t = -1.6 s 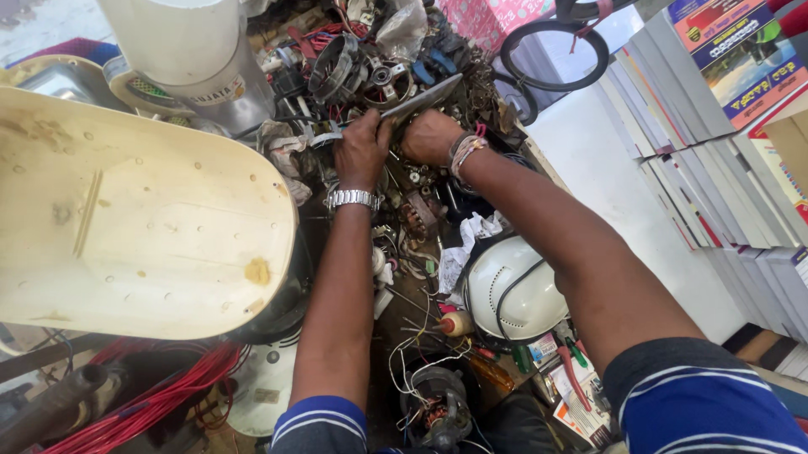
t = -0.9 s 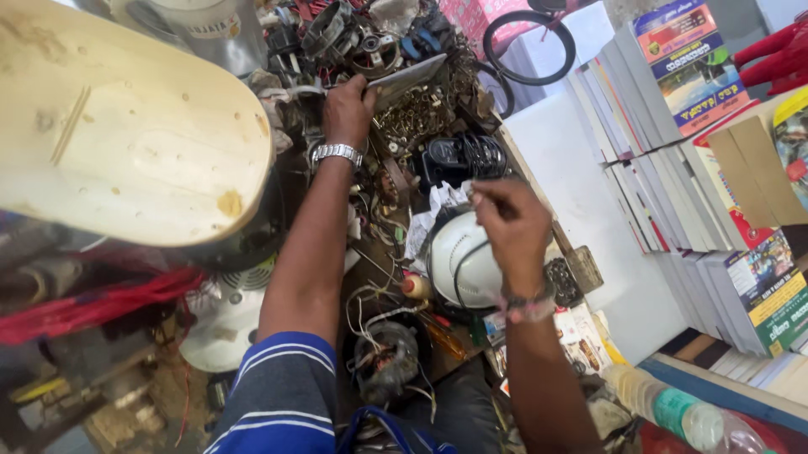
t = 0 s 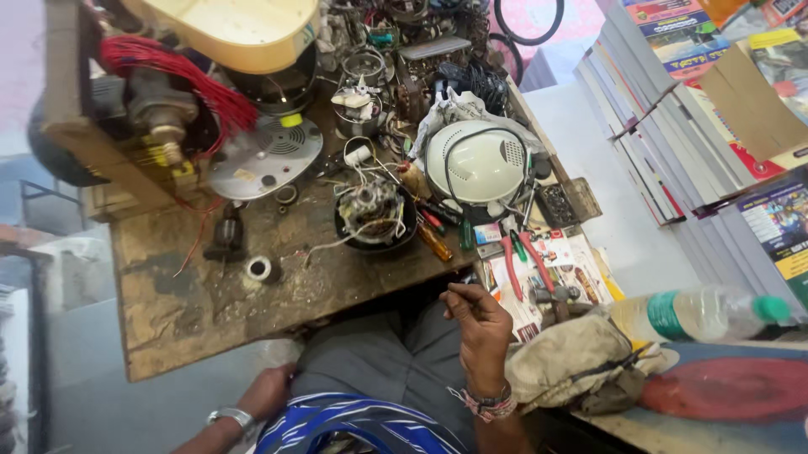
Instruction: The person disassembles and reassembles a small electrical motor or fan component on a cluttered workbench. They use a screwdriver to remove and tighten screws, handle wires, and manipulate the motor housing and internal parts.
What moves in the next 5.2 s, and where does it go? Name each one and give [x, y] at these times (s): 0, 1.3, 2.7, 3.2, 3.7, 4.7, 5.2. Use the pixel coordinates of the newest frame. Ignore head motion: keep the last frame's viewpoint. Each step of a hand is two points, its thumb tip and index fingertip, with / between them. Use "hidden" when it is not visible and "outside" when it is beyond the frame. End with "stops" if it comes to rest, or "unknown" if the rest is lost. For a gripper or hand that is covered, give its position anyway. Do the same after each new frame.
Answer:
left hand: [290, 381]/[303, 367] [386, 243]/[338, 186] [386, 188]/[386, 168] [393, 196]/[378, 161] [403, 210]/[355, 154] [395, 215]/[347, 141] [310, 183]/[335, 153]
right hand: [452, 298]/[452, 285] [432, 204]/[431, 197] [429, 185]/[433, 175] [415, 179]/[422, 171] [423, 187]/[424, 180] [412, 181]/[414, 159] [411, 184]/[410, 169]

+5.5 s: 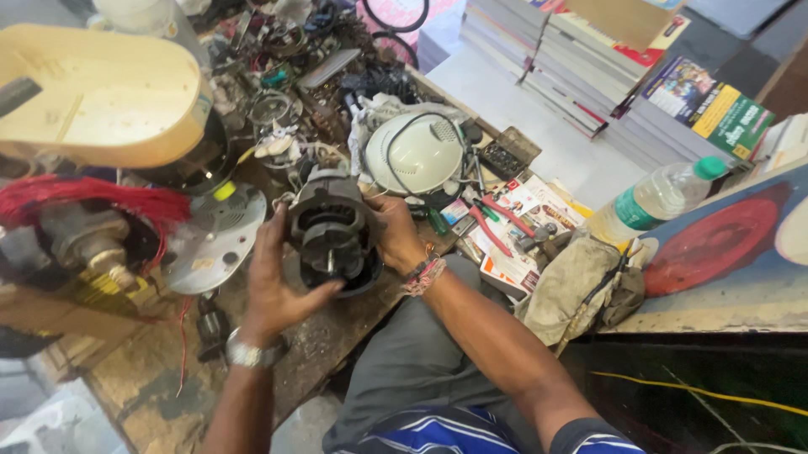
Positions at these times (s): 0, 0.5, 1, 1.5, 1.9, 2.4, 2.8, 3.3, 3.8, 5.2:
electric motor with wires: [331, 227] [326, 188] [307, 155] [309, 131] [310, 121] [318, 123] [320, 127] [324, 143] [315, 152] [293, 167]
left hand: [341, 280]/[277, 202] [350, 236]/[283, 152] [340, 186]/[274, 130] [338, 170]/[276, 97] [334, 161]/[279, 88] [337, 164]/[284, 84] [337, 168]/[288, 88] [336, 179]/[296, 104] [329, 191]/[288, 115] [302, 199]/[262, 128]
right hand: [359, 201]/[345, 204] [360, 224]/[350, 229] [344, 197]/[332, 199] [341, 186]/[328, 189] [350, 195]/[353, 194] [348, 202]/[338, 177] [349, 199]/[344, 188] [354, 212]/[340, 204] [342, 226]/[334, 210] [495, 215]/[499, 219]

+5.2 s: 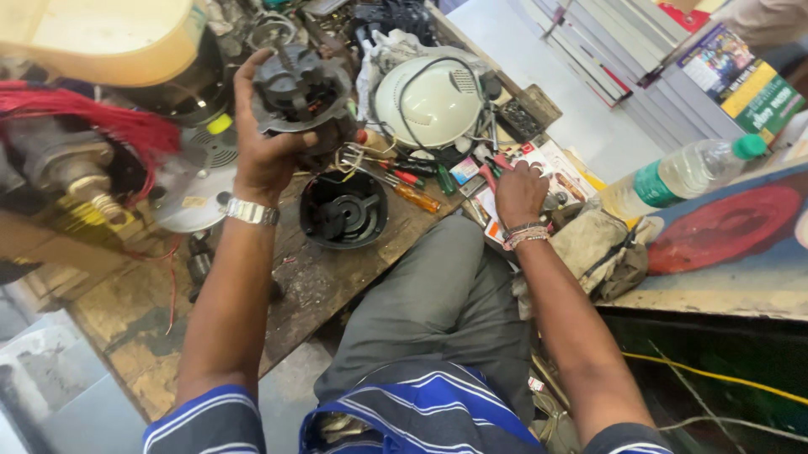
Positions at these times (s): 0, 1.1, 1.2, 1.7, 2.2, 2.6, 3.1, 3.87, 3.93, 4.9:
electric motor with wires: [303, 101] [326, 72] [325, 71] [328, 74] [330, 74] [328, 73] [334, 73] [335, 77] [334, 77] [335, 87]
small green-handled screwdriver: [494, 166] [380, 121] [377, 121] [372, 120] [356, 120] [353, 122] [350, 126] [362, 123] [364, 125] [374, 131]
left hand: [311, 138]/[269, 50] [343, 111]/[289, 32] [344, 111]/[290, 30] [346, 116]/[290, 32] [352, 115]/[292, 34] [351, 115]/[294, 36] [352, 111]/[297, 36] [357, 117]/[300, 39] [357, 118]/[299, 40] [356, 124]/[300, 48]
right hand: [503, 178]/[507, 182] [386, 122]/[397, 105] [385, 123]/[396, 108] [371, 126]/[381, 114] [355, 128]/[365, 113] [355, 125]/[363, 110] [345, 133]/[349, 112] [359, 133]/[371, 112] [364, 130]/[373, 107] [379, 130]/[388, 117]

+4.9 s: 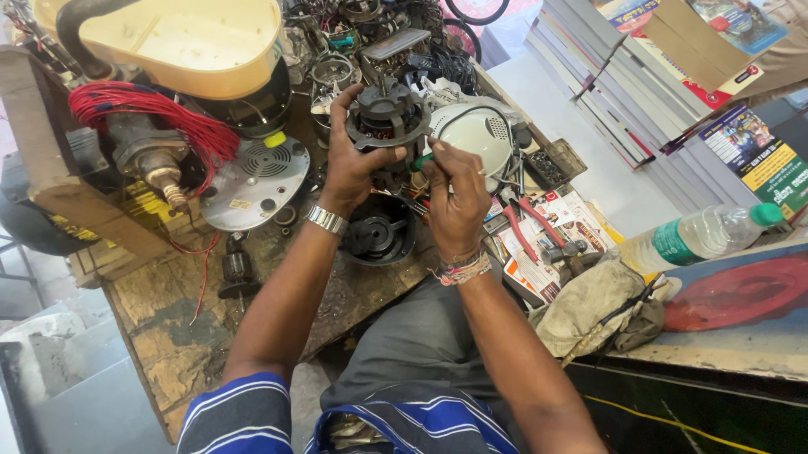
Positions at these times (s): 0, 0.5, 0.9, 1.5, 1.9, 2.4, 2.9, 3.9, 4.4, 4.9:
small green-handled screwdriver: [420, 161] [422, 167] [450, 171] [413, 209] [413, 210] [411, 207] [413, 211] [414, 212] [425, 212] [444, 165]
left hand: [402, 155]/[362, 86] [400, 154]/[363, 84] [396, 160]/[355, 78] [412, 161]/[364, 79] [409, 162]/[363, 82] [404, 164]/[359, 76] [405, 172]/[366, 85] [413, 174]/[363, 94] [402, 162]/[353, 85] [400, 157]/[350, 80]
right hand: [424, 162]/[434, 151] [413, 172]/[429, 145] [455, 172]/[466, 150] [394, 198]/[398, 177] [393, 195]/[398, 179] [390, 196]/[395, 178] [390, 201]/[393, 188] [402, 199]/[402, 191] [424, 222]/[423, 199] [443, 171]/[459, 141]

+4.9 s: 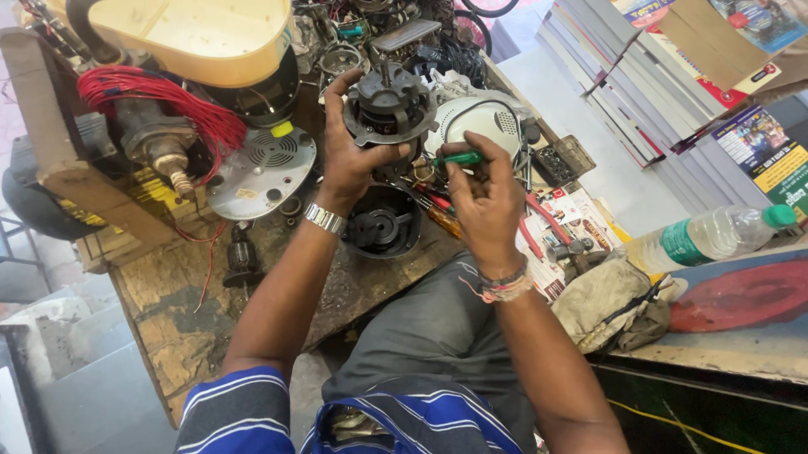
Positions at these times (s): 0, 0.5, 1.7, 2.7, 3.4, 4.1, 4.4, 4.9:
small green-handled screwdriver: [452, 159] [447, 158] [445, 159] [432, 158] [430, 154] [427, 159] [445, 180] [472, 212]
left hand: [408, 150]/[360, 70] [411, 149]/[361, 68] [412, 148]/[358, 60] [414, 150]/[364, 65] [417, 154]/[366, 73] [419, 158]/[371, 82] [420, 160]/[371, 82] [413, 157]/[365, 74]
right hand: [451, 165]/[468, 135] [446, 165]/[459, 139] [442, 164]/[454, 144] [428, 166]/[442, 125] [422, 164]/[432, 125] [418, 178]/[433, 135] [422, 170]/[432, 127] [475, 186]/[469, 185]

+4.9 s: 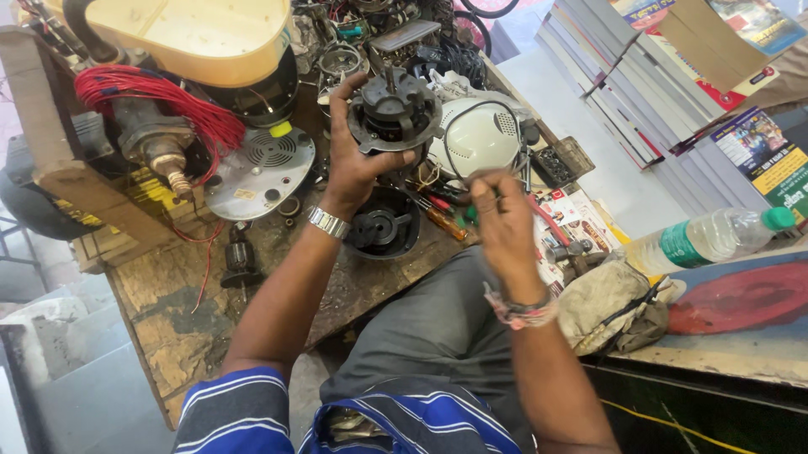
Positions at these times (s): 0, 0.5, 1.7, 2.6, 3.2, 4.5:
electric motor with wires: [394, 119] [400, 116] [402, 123] [402, 122] [401, 122] [401, 134]
left hand: [411, 158]/[364, 75] [417, 155]/[371, 74] [416, 165]/[375, 77] [423, 165]/[371, 75] [417, 162]/[369, 76] [416, 173]/[371, 94]
right hand: [474, 187]/[468, 187] [403, 196]/[405, 177] [404, 199]/[404, 188] [405, 195]/[405, 178] [407, 194]/[409, 177] [404, 211]/[403, 198]

